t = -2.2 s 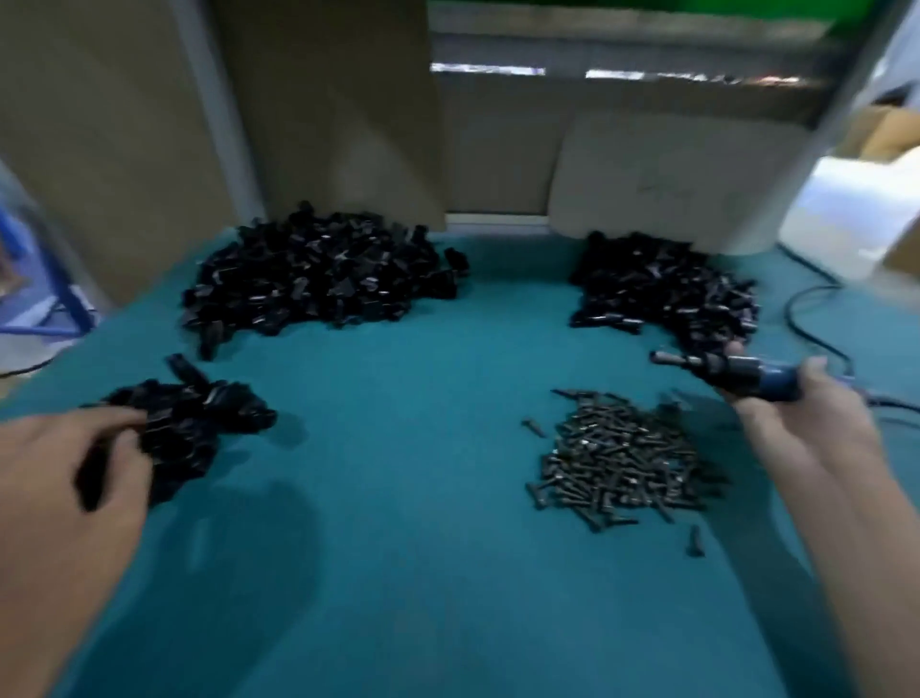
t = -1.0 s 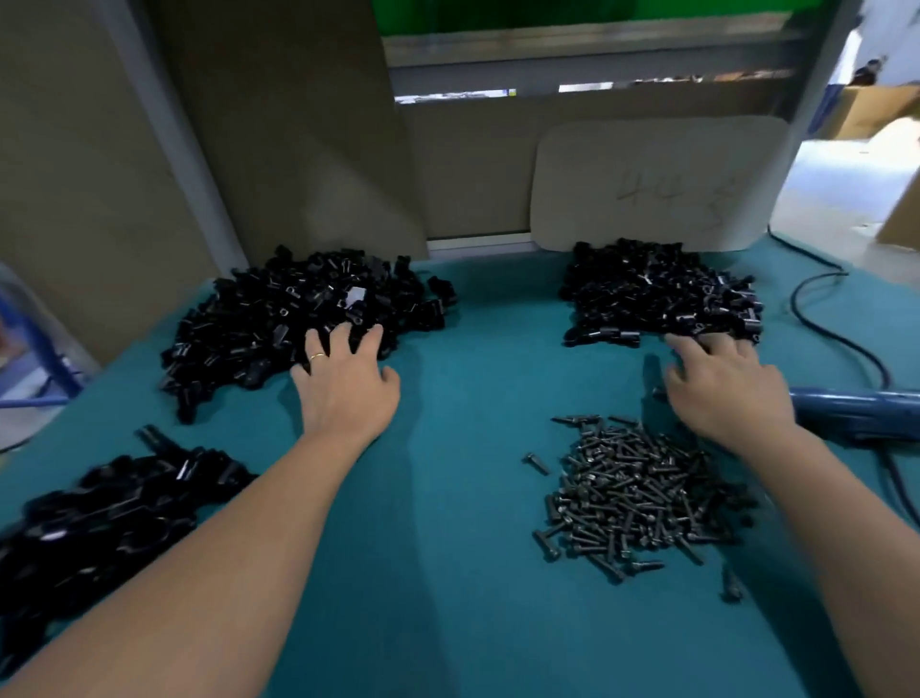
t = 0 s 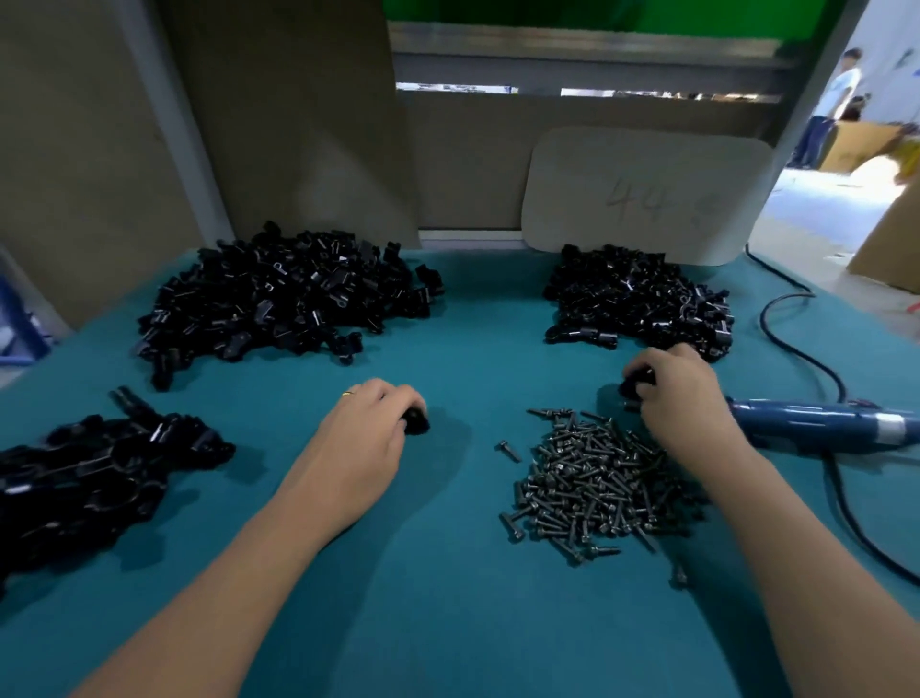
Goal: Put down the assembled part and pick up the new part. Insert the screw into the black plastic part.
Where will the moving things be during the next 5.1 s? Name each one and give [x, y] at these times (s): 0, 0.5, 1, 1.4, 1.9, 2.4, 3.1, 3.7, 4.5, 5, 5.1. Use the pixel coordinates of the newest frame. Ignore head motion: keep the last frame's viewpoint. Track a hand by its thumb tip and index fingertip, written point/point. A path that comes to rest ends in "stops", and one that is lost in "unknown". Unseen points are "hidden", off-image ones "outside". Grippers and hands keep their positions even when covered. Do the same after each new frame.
black plastic clamp body: [413, 420] [424, 387] [442, 411] [444, 418] [414, 412] [410, 404] [399, 397] [419, 414] stops
curved black clamp cap: [637, 381] [471, 371] [479, 371] [463, 388] [452, 392] [445, 393] [432, 391] [455, 410] [454, 412] [460, 417] [461, 420]
left hand: [397, 415]/[423, 414] [439, 384]/[428, 388] [425, 379]/[436, 407] [441, 389]/[450, 399] [455, 406]/[442, 396] [442, 406]/[437, 389] [429, 406]/[419, 381] [458, 423]/[447, 398] [456, 417]/[446, 396] [457, 422]/[450, 407] [456, 425]/[451, 413]
right hand: [650, 386]/[637, 375] [459, 389]/[484, 369] [474, 386]/[481, 364] [468, 411]/[449, 367] [460, 422]/[464, 383] [455, 427]/[466, 388] [502, 440]/[503, 428] [493, 404]/[495, 382] [484, 403]/[486, 385] [483, 411]/[491, 401] [481, 415]/[485, 403]

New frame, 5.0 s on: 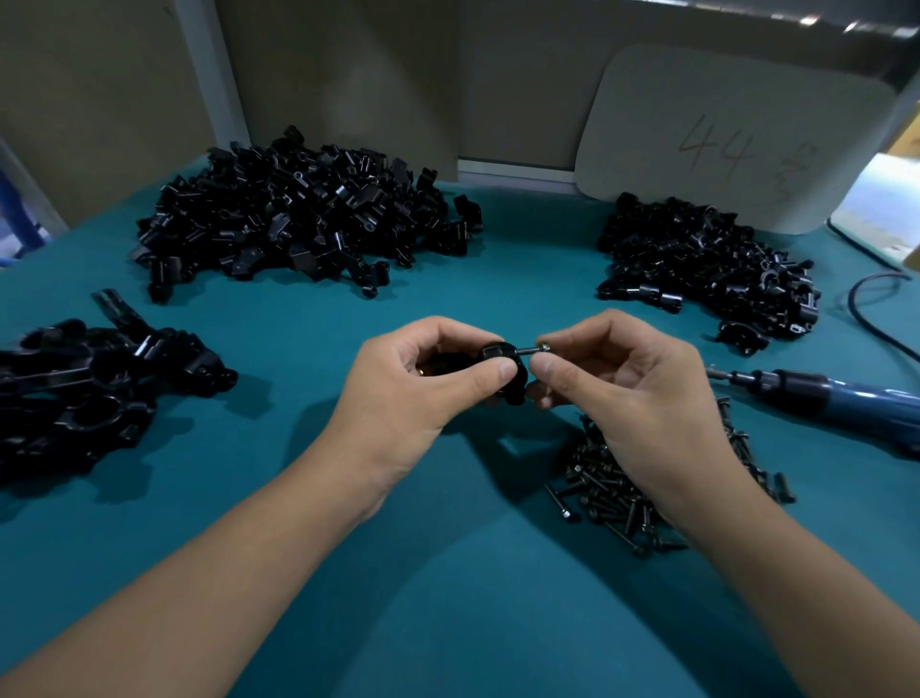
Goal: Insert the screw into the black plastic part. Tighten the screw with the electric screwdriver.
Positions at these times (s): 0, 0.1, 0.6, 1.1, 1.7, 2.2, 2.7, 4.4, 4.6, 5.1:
blue electric screwdriver: [842, 403] [842, 403] [842, 403] [842, 403] [842, 403] [842, 403] [842, 403] outside [910, 409] outside
black plastic clamp body: [463, 364] [462, 368] [473, 359] [475, 348] [490, 345] [497, 359] [499, 358] [465, 343] stops
curved black clamp cap: [509, 370] [510, 375] [499, 362] [502, 341] [516, 337] [523, 356] [525, 352] [487, 336] [487, 332] [493, 331]
dark metal screw: [532, 350] [527, 354] [508, 334] [499, 309] [510, 303] [521, 325] [522, 319] [479, 308] [481, 302] [489, 302]
dark metal screw: hidden hidden hidden hidden [552, 349] [551, 362] [549, 357] [509, 337] [510, 333] [517, 333]
left hand: [505, 376]/[498, 357] [503, 380]/[497, 364] [489, 354]/[483, 348] [480, 338]/[486, 332] [487, 336]/[512, 335] [492, 348]/[520, 341] [490, 344]/[519, 336] [445, 337]/[479, 330] [448, 333]/[471, 319] [461, 335]/[483, 327]
right hand: [540, 367]/[549, 356] [535, 371]/[543, 356] [616, 354]/[615, 353] [596, 377]/[602, 382] [580, 324]/[560, 336] [563, 329]/[563, 347] [570, 319]/[541, 335] outside [916, 407]/outside outside

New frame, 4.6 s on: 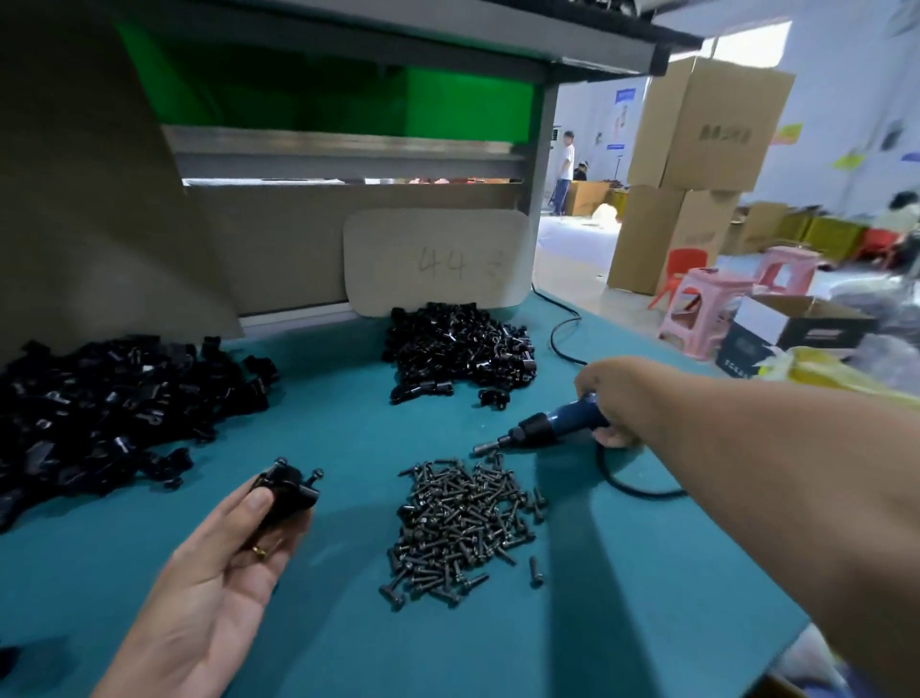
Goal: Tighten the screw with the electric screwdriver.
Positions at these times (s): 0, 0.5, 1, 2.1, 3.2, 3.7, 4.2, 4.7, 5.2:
blue electric screwdriver: [572, 419] [567, 385] [515, 397] hidden hidden hidden hidden hidden hidden
right hand: [589, 408]/[603, 411] [592, 331]/[586, 344] [552, 335]/[523, 344] unknown

